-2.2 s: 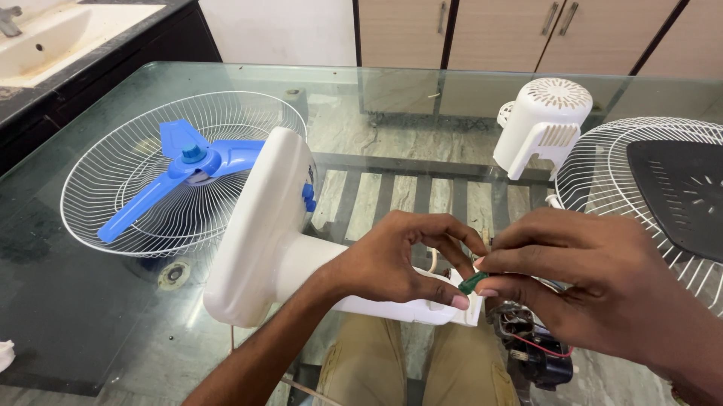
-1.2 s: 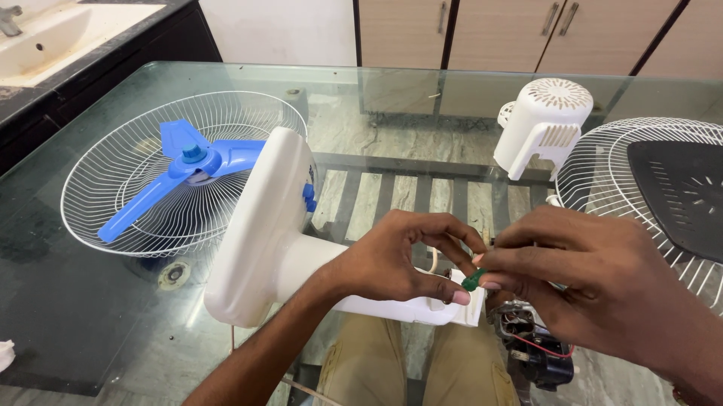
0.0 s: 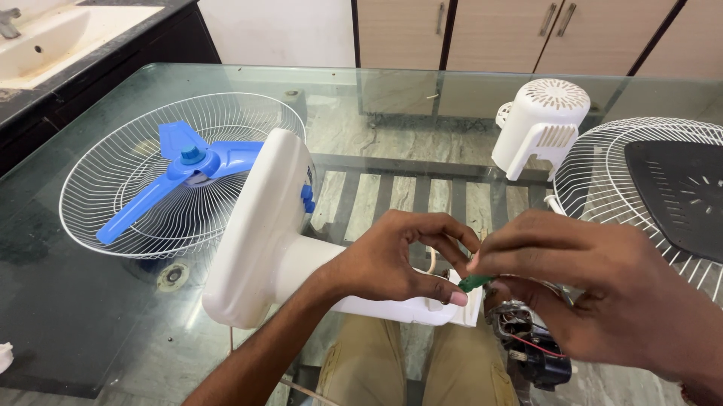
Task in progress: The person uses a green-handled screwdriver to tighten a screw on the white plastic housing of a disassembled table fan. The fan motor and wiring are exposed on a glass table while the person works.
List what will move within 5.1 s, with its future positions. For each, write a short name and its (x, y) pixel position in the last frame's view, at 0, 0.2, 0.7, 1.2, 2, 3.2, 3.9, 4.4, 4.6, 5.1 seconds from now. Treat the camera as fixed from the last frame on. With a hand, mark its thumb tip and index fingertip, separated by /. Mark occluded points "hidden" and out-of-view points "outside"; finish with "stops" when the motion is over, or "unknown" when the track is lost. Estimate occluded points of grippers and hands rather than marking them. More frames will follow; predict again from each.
green-handled screwdriver: (479, 281) (479, 274) (477, 285) (480, 277) (477, 293) (477, 335) (474, 324) (472, 321) (471, 318) (460, 310)
left hand: (463, 306)/(476, 252) (463, 306)/(479, 251) (462, 307)/(478, 253) (465, 304)/(481, 254) (427, 334)/(457, 269) (424, 340)/(455, 256) (419, 343)/(437, 263) stops
right hand: (504, 301)/(479, 275) (496, 296)/(491, 256) (504, 297)/(482, 280) (502, 298)/(491, 265) (495, 314)/(488, 282) (498, 383)/(499, 354) (540, 355)/(485, 355) (476, 352)/(463, 327) (478, 345)/(461, 330) (460, 330)/(451, 305)

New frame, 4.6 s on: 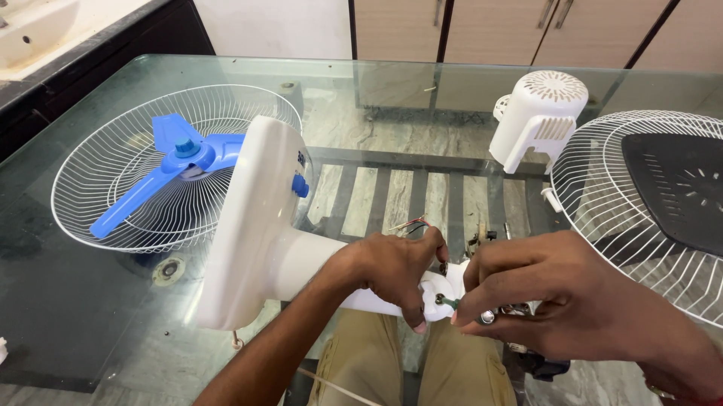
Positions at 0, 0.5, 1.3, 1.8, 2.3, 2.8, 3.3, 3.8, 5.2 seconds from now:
green-handled screwdriver: (467, 309) (455, 300) (459, 310) (456, 306) (457, 311) (453, 314) (455, 311) (462, 324) (460, 298)
white plastic table fan body: (280, 245) (283, 245) (285, 243) (283, 243) (280, 246) (282, 240) (283, 235) (283, 235) (289, 224)
left hand: (416, 335)/(434, 254) (416, 333)/(435, 255) (419, 331)/(438, 256) (415, 331)/(436, 256) (414, 330)/(436, 254) (413, 327)/(437, 255) (415, 329)/(438, 256) (414, 330)/(437, 257) (393, 328)/(432, 255)
right hand: (473, 335)/(456, 321) (456, 321)/(447, 295) (452, 327)/(482, 316) (471, 329)/(468, 312) (455, 342)/(458, 316) (474, 335)/(464, 323) (453, 336)/(462, 312) (478, 322)/(473, 313) (443, 308)/(480, 306)

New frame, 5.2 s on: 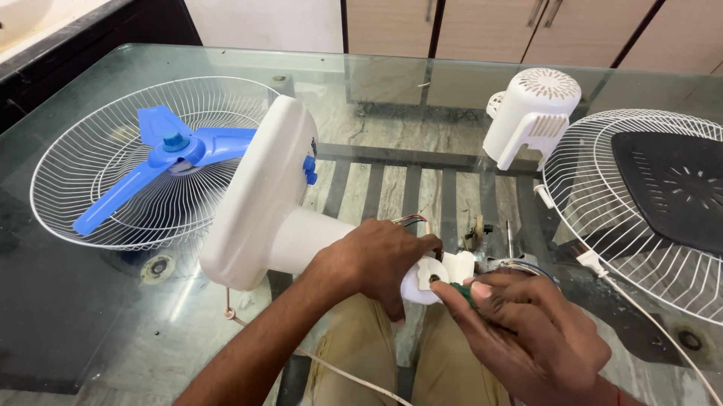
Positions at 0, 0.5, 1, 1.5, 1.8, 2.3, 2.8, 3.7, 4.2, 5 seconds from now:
white plastic table fan body: (286, 218) (281, 230) (281, 235) (280, 232) (279, 233) (283, 233) (285, 232) (280, 232) stops
left hand: (391, 322)/(430, 249) (389, 324)/(435, 255) (389, 316)/(431, 262) stops
right hand: (445, 301)/(484, 298) (452, 292)/(503, 299) (456, 331)/(476, 300) (472, 327)/(490, 312) (449, 314)/(487, 297) (517, 302)/(506, 317) (491, 294)/(503, 335) (504, 266)/(496, 285) (470, 279)/(487, 308) (532, 253)/(490, 280)

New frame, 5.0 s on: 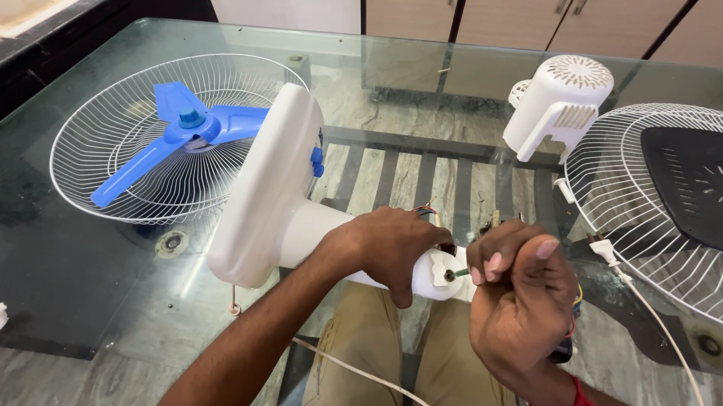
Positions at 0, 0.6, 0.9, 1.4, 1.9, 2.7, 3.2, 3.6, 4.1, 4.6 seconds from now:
green-handled screwdriver: (465, 272) (469, 271) (471, 270) (465, 278) (473, 279) (486, 281) (483, 268) (469, 277) stops
right hand: (551, 244)/(504, 269) (470, 305)/(516, 296) (524, 239)/(491, 288) (490, 280)/(506, 309) (496, 281)/(518, 294) (465, 284)/(521, 312) (512, 244)/(477, 242) (500, 273)/(496, 298) (463, 322)/(516, 303) (520, 265)/(505, 308)

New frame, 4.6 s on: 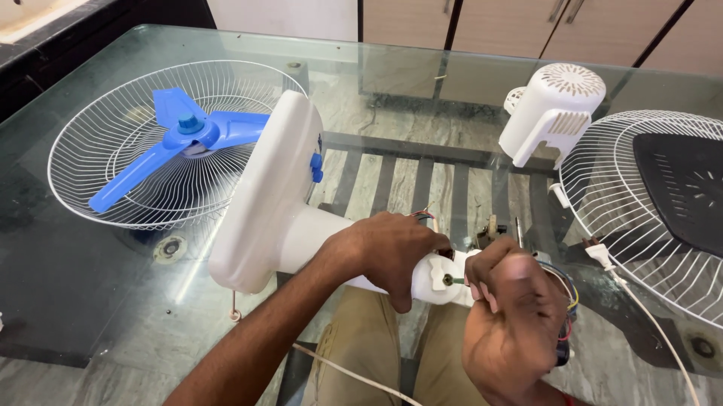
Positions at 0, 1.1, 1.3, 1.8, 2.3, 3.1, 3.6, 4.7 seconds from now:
green-handled screwdriver: (463, 281) (479, 274) (459, 283) hidden hidden (479, 283) hidden (480, 274)
left hand: (395, 305)/(439, 258) (395, 308)/(431, 267) (395, 307)/(440, 261) (394, 309)/(437, 262) (393, 307)/(416, 268) (394, 308)/(433, 264) (392, 308)/(419, 267) (393, 306)/(408, 274)
right hand: (517, 269)/(503, 311) (518, 255)/(473, 261) (524, 268)/(486, 281) (456, 303)/(514, 301) (481, 244)/(478, 286) (463, 280)/(505, 309) (492, 246)/(461, 285) (474, 239)/(483, 276)

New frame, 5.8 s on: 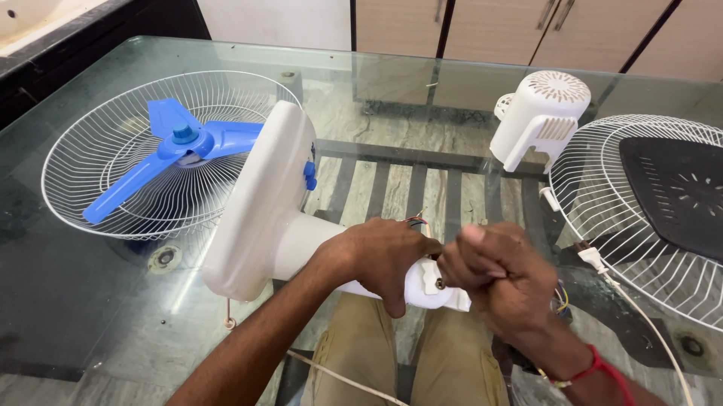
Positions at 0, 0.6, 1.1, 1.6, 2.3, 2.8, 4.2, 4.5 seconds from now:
green-handled screwdriver: (471, 270) hidden hidden (452, 277) (442, 280) (472, 270) hidden (461, 265)
right hand: (483, 228)/(502, 272) (494, 268)/(484, 304) (463, 270)/(472, 286) (509, 258)/(470, 271) (499, 257)/(494, 285) (497, 250)/(479, 273) (463, 244)/(465, 285) (464, 251)/(466, 248)

